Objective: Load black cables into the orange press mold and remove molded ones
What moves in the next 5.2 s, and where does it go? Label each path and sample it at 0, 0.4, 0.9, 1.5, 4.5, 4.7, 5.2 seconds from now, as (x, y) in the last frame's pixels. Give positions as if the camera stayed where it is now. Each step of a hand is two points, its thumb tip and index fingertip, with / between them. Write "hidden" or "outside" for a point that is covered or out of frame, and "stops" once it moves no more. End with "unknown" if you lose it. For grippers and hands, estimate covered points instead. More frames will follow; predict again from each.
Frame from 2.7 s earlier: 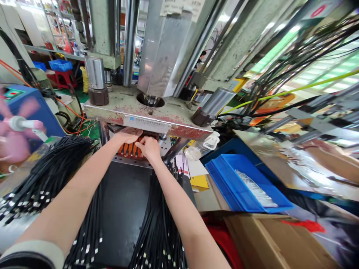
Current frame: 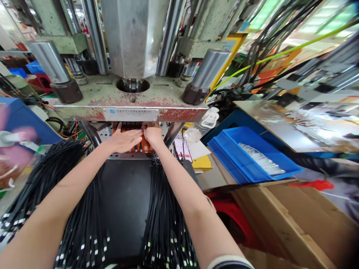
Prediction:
black cable: (141, 145) (136, 143) (134, 138) stops
black cable: (146, 145) (141, 143) (140, 138) stops
black cable: hidden hidden (100, 196) (107, 190) (146, 137) stops
black cable: hidden hidden (162, 198) (141, 197) (152, 137) stops
left hand: (140, 139)/(142, 133) (142, 122)/(141, 120) (105, 163)/(101, 163) (118, 156)/(118, 160) (75, 262)/(69, 258) (73, 264)/(67, 256) outside/(48, 260)
right hand: (144, 128)/(142, 128) (139, 133)/(143, 133) (163, 170)/(166, 174) (139, 179)/(133, 180) (181, 261)/(184, 261) unknown

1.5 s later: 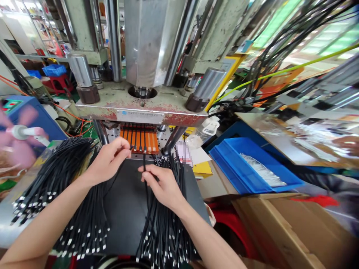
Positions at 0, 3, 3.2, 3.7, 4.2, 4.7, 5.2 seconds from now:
black cable: (115, 179) (151, 138) stops
black cable: (146, 187) (156, 139) stops
left hand: (128, 149)/(127, 153) (76, 251)/(70, 248) (75, 252)/(68, 246) (60, 257)/(53, 245) outside (96, 168)/(88, 168) (93, 165)/(93, 166)
right hand: (144, 171)/(139, 173) (178, 261)/(181, 261) unknown

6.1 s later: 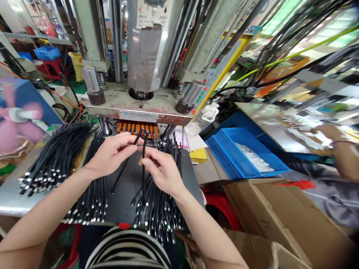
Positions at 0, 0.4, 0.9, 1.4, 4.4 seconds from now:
black cable: (125, 164) (129, 157) (113, 170) (115, 172) hidden
black cable: (144, 163) (133, 158) (115, 169) (117, 171) hidden
left hand: (137, 148)/(143, 147) (134, 136)/(127, 142) (94, 147)/(92, 149) (98, 147)/(95, 146) (130, 118)/(129, 118)
right hand: (142, 158)/(134, 154) (126, 166)/(127, 168) (141, 195)/(141, 195) (156, 180)/(155, 179) (149, 121)/(151, 123)

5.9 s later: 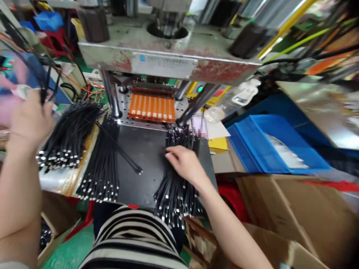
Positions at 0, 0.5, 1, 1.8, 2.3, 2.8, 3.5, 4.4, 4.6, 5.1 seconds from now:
black cable: hidden (118, 146) (127, 120) (133, 100) (135, 104) (132, 103) (132, 86) stops
black cable: hidden (119, 146) (115, 102) (136, 89) (138, 93) stops
black cable: hidden hidden hidden hidden hidden hidden (113, 138) (151, 95) (146, 99) (142, 115)
black cable: hidden hidden hidden hidden hidden hidden (181, 162) (154, 97) (150, 100) (147, 105)
right hand: (171, 153)/(167, 150) (116, 145)/(116, 147) (130, 136)/(131, 139) (136, 101)/(134, 102) (143, 94)/(142, 95) (159, 112)/(163, 112) (182, 134)/(182, 136) (143, 119)/(143, 122) (144, 97)/(144, 101) (149, 99)/(147, 97)

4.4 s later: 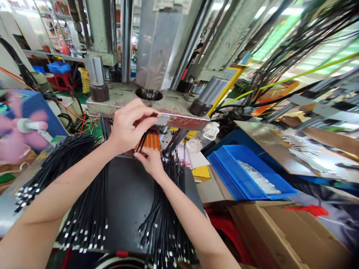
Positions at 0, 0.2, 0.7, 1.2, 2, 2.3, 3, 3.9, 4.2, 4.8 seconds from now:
black cable: (141, 141) (140, 140) (136, 148) (135, 141) (137, 136) stops
black cable: hidden hidden hidden hidden (97, 178) (116, 174) (161, 154) (153, 141) (149, 143) (147, 136)
black cable: hidden hidden hidden hidden (169, 197) (175, 189) (160, 154) (156, 143) (153, 144) (151, 138)
left hand: (156, 117)/(154, 118) (142, 134)/(140, 128) (137, 150)/(141, 143) unknown
right hand: (135, 153)/(135, 155) (136, 134)/(136, 137) (140, 135)/(138, 133) (142, 139)/(144, 138) (167, 173)/(171, 167) (170, 168)/(170, 166) (141, 168)/(138, 170) (151, 135)/(150, 134) (147, 138)/(152, 138) (159, 161)/(160, 165)

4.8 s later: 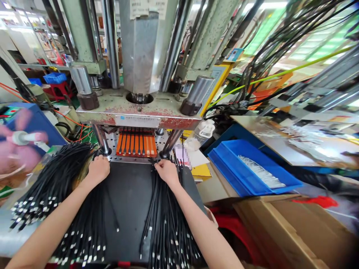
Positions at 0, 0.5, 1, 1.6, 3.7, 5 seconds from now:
black cable: (99, 191) (128, 176) (148, 173) (150, 148) (151, 143) (151, 143)
black cable: (157, 193) (143, 182) (152, 171) (154, 149) (155, 143) (155, 143)
left hand: (108, 161)/(106, 163) (139, 150)/(141, 153) (160, 151)/(161, 154) (157, 137)/(156, 130) (78, 256)/(69, 257) unknown
right hand: (156, 164)/(157, 168) (143, 166)/(142, 171) (145, 171)/(141, 176) (150, 141)/(151, 145) (178, 265)/(179, 254) (205, 197)/(203, 192)

